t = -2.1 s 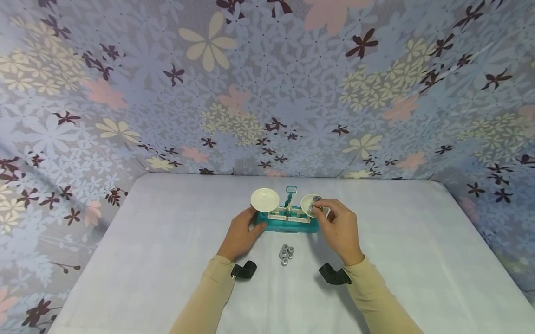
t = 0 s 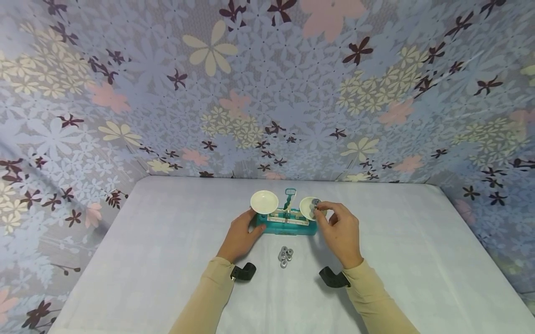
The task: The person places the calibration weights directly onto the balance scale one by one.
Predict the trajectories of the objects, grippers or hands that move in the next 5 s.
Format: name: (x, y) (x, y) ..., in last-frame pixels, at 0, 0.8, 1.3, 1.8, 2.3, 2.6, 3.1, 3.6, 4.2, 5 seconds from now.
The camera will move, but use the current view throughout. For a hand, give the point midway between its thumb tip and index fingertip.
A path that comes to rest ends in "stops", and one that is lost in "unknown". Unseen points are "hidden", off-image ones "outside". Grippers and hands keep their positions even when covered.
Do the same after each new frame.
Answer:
right hand: (323, 207) (311, 218) (299, 229) (298, 231) (297, 238) (294, 247) (295, 253) (295, 255) (295, 257) (297, 252)

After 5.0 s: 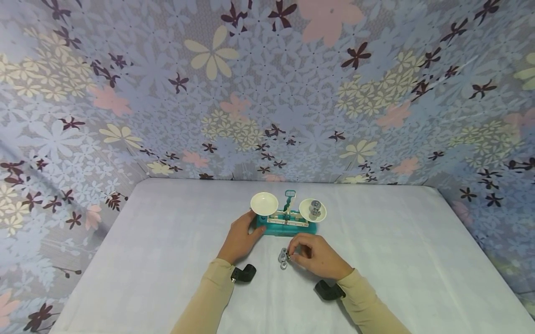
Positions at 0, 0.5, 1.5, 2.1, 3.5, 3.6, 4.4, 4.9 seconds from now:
tiny silver calibration weight: (288, 257) (289, 253) (290, 243) (296, 234) (307, 221) (307, 221) (310, 214) (307, 213)
right hand: (296, 254) (296, 249) (298, 241) (303, 232) (314, 217) (314, 217) (317, 210) (315, 208)

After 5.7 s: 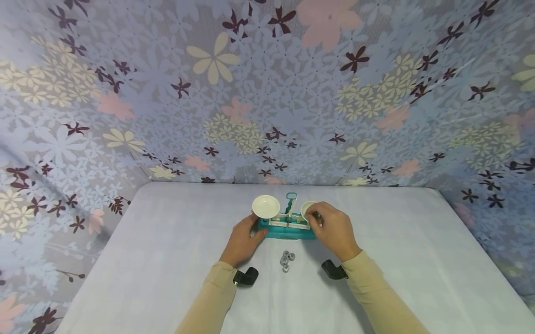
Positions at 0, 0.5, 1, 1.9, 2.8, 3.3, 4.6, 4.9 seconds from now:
right hand: (313, 214) (313, 213) (313, 213) (312, 215) (305, 226) (296, 239) (288, 258) (289, 257)

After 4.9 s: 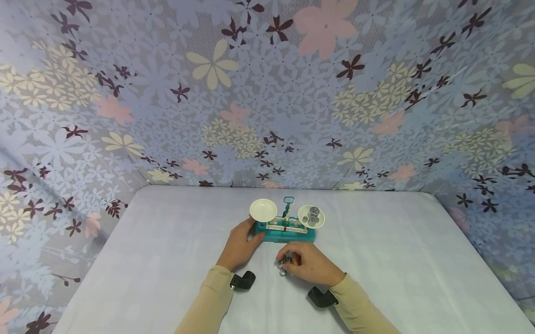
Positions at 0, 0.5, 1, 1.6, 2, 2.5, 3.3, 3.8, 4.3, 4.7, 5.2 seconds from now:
medium silver calibration weight: (280, 264) (280, 264) (280, 265) (279, 265) (279, 262) (279, 257) (276, 244) (273, 235) (271, 226) (268, 221) (265, 216)
right hand: (286, 261) (287, 261) (286, 261) (286, 259) (287, 256) (286, 252) (284, 241) (282, 232) (279, 222) (276, 216) (272, 212)

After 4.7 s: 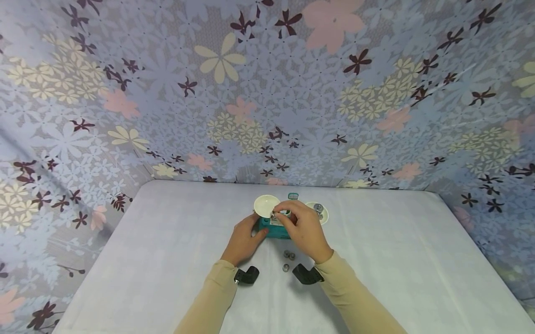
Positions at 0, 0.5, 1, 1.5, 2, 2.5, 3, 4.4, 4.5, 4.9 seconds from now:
medium silver calibration weight: (273, 216) (269, 212) (266, 208) stops
right hand: (281, 212) (276, 207) (273, 204) (270, 203) (269, 202) (267, 202) (267, 199) (280, 223) (280, 226) (283, 233)

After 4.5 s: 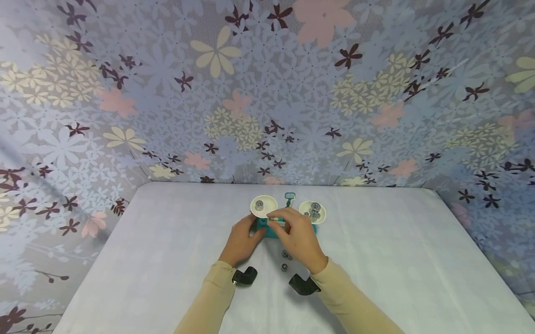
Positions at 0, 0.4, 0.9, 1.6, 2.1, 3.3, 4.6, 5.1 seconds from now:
right hand: (274, 219) (277, 226) (282, 235) (287, 249) (288, 254) (289, 261) (290, 259) (290, 256)

